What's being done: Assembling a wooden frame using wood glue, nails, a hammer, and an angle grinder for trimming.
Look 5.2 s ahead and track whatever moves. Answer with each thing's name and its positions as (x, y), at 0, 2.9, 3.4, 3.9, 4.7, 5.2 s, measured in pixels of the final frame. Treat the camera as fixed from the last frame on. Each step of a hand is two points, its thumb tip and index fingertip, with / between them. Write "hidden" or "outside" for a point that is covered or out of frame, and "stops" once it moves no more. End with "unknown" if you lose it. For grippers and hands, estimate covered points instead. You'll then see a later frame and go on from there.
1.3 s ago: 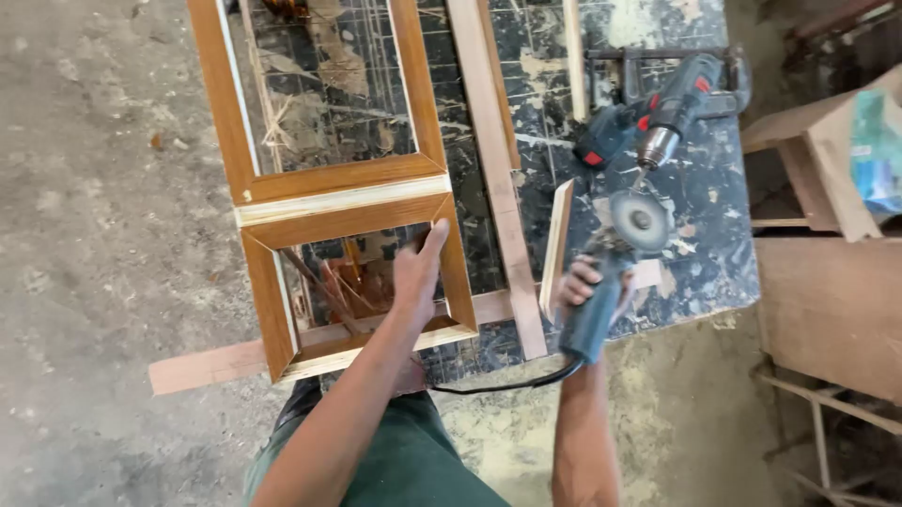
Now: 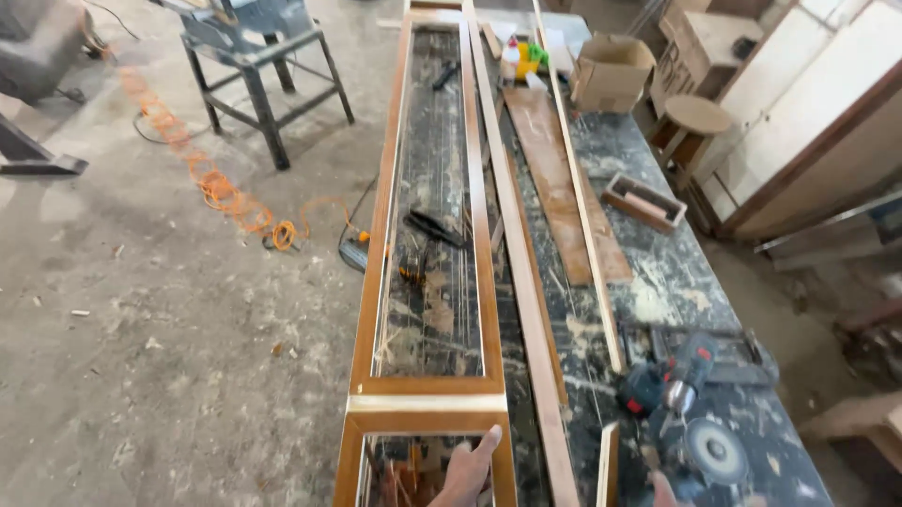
wood glue bottle with red cap: (510, 59) (520, 53) (440, 74) (258, 122) outside outside
short mitered brown wood trim piece: (348, 465) (348, 465) (348, 465) (348, 465) outside outside
left hand: (492, 436)/(484, 445) (529, 116)/(511, 94) (487, 201)/(510, 206) (195, 169)/(244, 208) outside outside

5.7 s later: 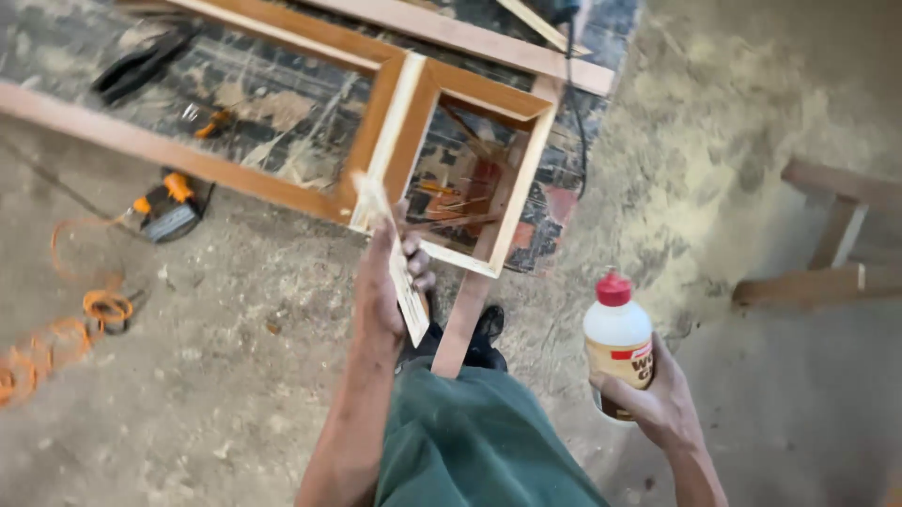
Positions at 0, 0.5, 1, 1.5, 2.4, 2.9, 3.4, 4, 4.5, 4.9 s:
wood glue bottle with red cap: (619, 352) (518, 374) (607, 285) (660, 338) (743, 420) (693, 377) (696, 375) (716, 376) (773, 355) (711, 417)
short mitered brown wood trim piece: (393, 261) (405, 285) (413, 293) (319, 323) (538, 267) (546, 269) (552, 268) (555, 265) (558, 266) (495, 263)
left hand: (376, 218)/(404, 202) (327, 279)/(360, 256) (332, 293)/(361, 269) (278, 319)/(300, 305) (546, 273)/(555, 255) (495, 292)/(510, 274) (491, 289)/(507, 263) (493, 286)/(510, 263) (494, 286)/(512, 260) (472, 272)/(479, 249)
right hand: (595, 374)/(616, 324) (510, 428)/(525, 341) (593, 338)/(602, 261) (713, 365)/(724, 326) (733, 460)/(767, 397) (704, 438)/(716, 344) (700, 425)/(710, 337) (720, 442)/(750, 341) (790, 412)/(812, 331) outside

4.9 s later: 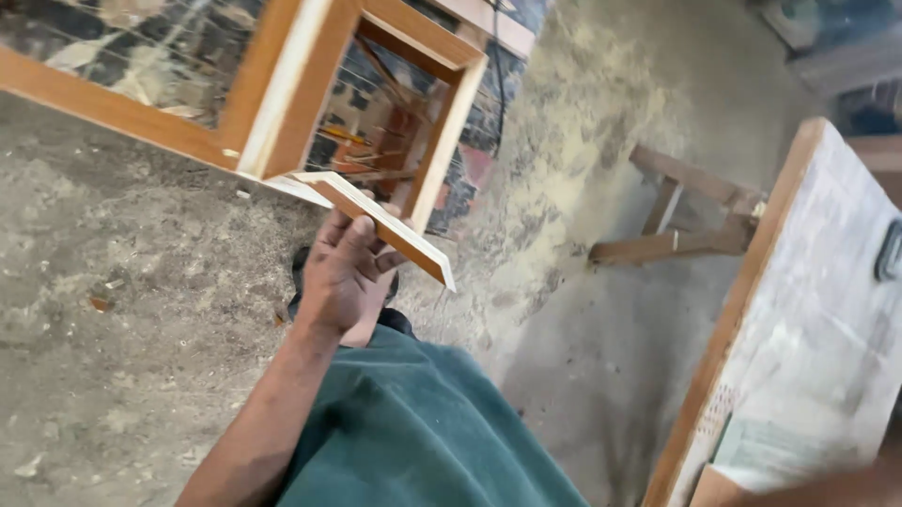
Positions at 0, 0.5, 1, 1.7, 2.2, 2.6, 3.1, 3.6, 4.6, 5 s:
wood glue bottle with red cap: (576, 372) (534, 410) (628, 385) (598, 356) (602, 359) (595, 362) (586, 364) (675, 360) (642, 352) (634, 350)
short mitered brown wood trim piece: (381, 225) (433, 233) (453, 241) (433, 247) (436, 250) (435, 248) (435, 242) (465, 293) (475, 311) (480, 308)
left hand: (363, 227)/(371, 201) (416, 226)/(427, 206) (437, 234)/(453, 206) (414, 243)/(437, 218) (422, 248)/(442, 217) (422, 247)/(441, 213) (424, 237)/(437, 214) (459, 312)/(470, 277) (464, 330)/(479, 299) (464, 321)/(479, 292)
right hand: (594, 480)/(609, 456) (529, 421)/(528, 413) (608, 426)/(647, 343) (596, 409)/(621, 312) (608, 405)/(622, 318) (605, 408)/(614, 325) (602, 409)/(606, 321) (665, 415)/(700, 309) (650, 405)/(666, 303) (651, 399)/(664, 300)

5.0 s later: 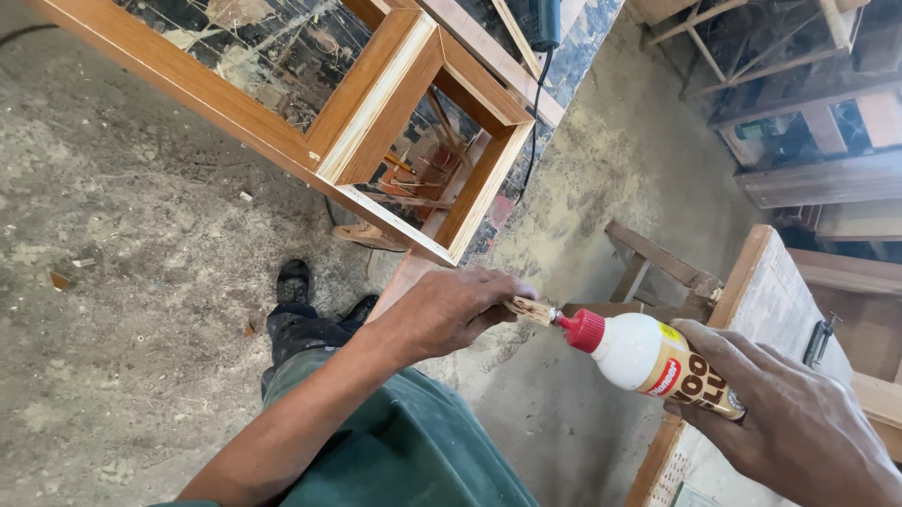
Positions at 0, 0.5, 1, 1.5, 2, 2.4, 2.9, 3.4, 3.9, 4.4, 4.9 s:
wood glue bottle with red cap: (655, 363) (653, 344) (643, 347) (683, 381) (685, 390) (689, 389) (679, 381) (665, 381) (655, 383) stops
short mitered brown wood trim piece: (530, 308) (457, 241) (502, 250) (522, 327) (540, 334) (546, 337) (544, 332) (543, 323) (543, 313) (536, 303) (534, 297)
left hand: (514, 319)/(531, 294) (474, 229)/(477, 205) (493, 248)/(503, 225) (507, 320)/(528, 302) (526, 327)/(550, 313) (530, 331)/(555, 314) (527, 328)/(551, 311) (527, 320)/(548, 308) (524, 307)/(549, 297) (519, 299)/(543, 285) (513, 298)/(536, 280)
right hand: (671, 406)/(683, 321) (647, 390)/(671, 316) (628, 385)/(666, 321) (690, 437)/(712, 336) (700, 451)/(714, 338) (705, 448)/(719, 334) (702, 443)/(711, 336) (690, 441)/(685, 335) (676, 436)/(677, 340) (675, 433)/(671, 345) (671, 433)/(670, 346)

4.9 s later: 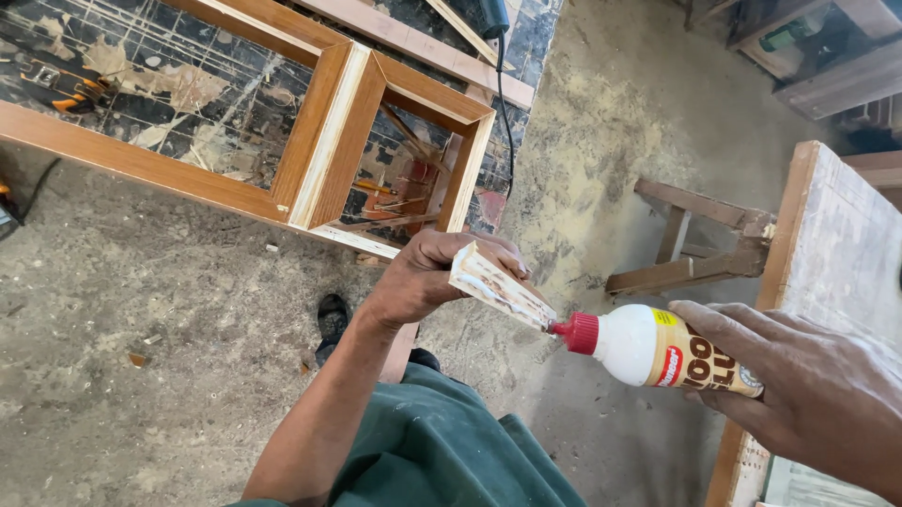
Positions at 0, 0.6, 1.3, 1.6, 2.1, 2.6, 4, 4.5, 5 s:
wood glue bottle with red cap: (662, 349) (661, 351) (640, 283) (567, 112) (182, 28) (281, 81) (214, 69) stops
short mitered brown wood trim piece: (503, 289) (487, 281) (454, 203) (312, 225) hidden hidden (403, 202) (395, 218) (384, 218)
left hand: (483, 295)/(502, 271) (477, 289)/(496, 262) (442, 216)/(440, 185) (292, 231)/(292, 209) unknown
right hand: (692, 393)/(675, 302) (690, 395)/(677, 307) (644, 333)/(647, 242) (541, 169)/(542, 118) (209, 61)/(206, 11) (259, 77)/(268, 35) (389, 181)/(382, 180) (381, 202)/(377, 207) (370, 200)/(369, 206)

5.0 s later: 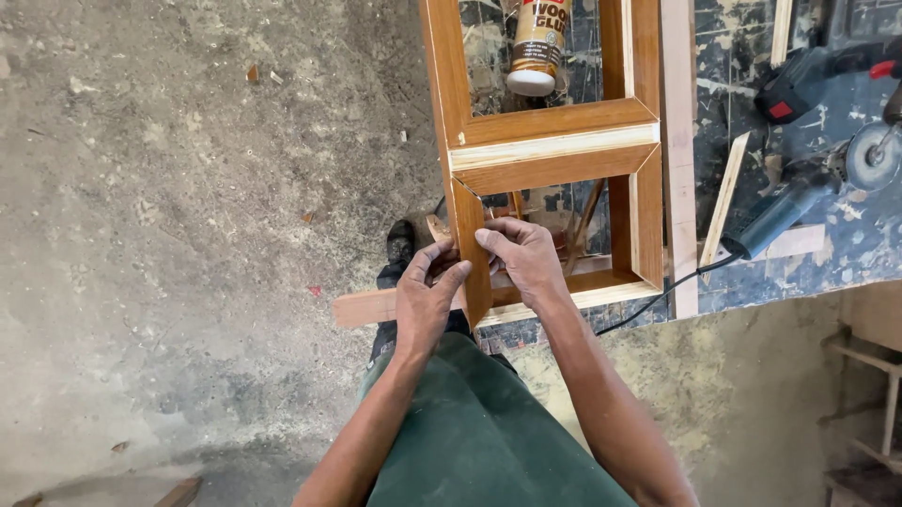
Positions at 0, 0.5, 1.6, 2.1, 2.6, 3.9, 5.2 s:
short mitered brown wood trim piece: (471, 253) (466, 252) (466, 233) (472, 231) (482, 247) (446, 245) (438, 237)
left hand: (464, 265)/(453, 242) (466, 263)/(451, 242) (468, 317)/(458, 287) (468, 322)/(453, 281) (473, 260)/(447, 219) (451, 175)/(411, 147) (405, 212)/(407, 196)
right hand: (482, 233)/(475, 233) (480, 229)/(473, 229) (470, 241)/(466, 235) (470, 238)/(468, 236) (484, 228)/(478, 223) (464, 215)/(455, 217) (621, 259)/(612, 242)

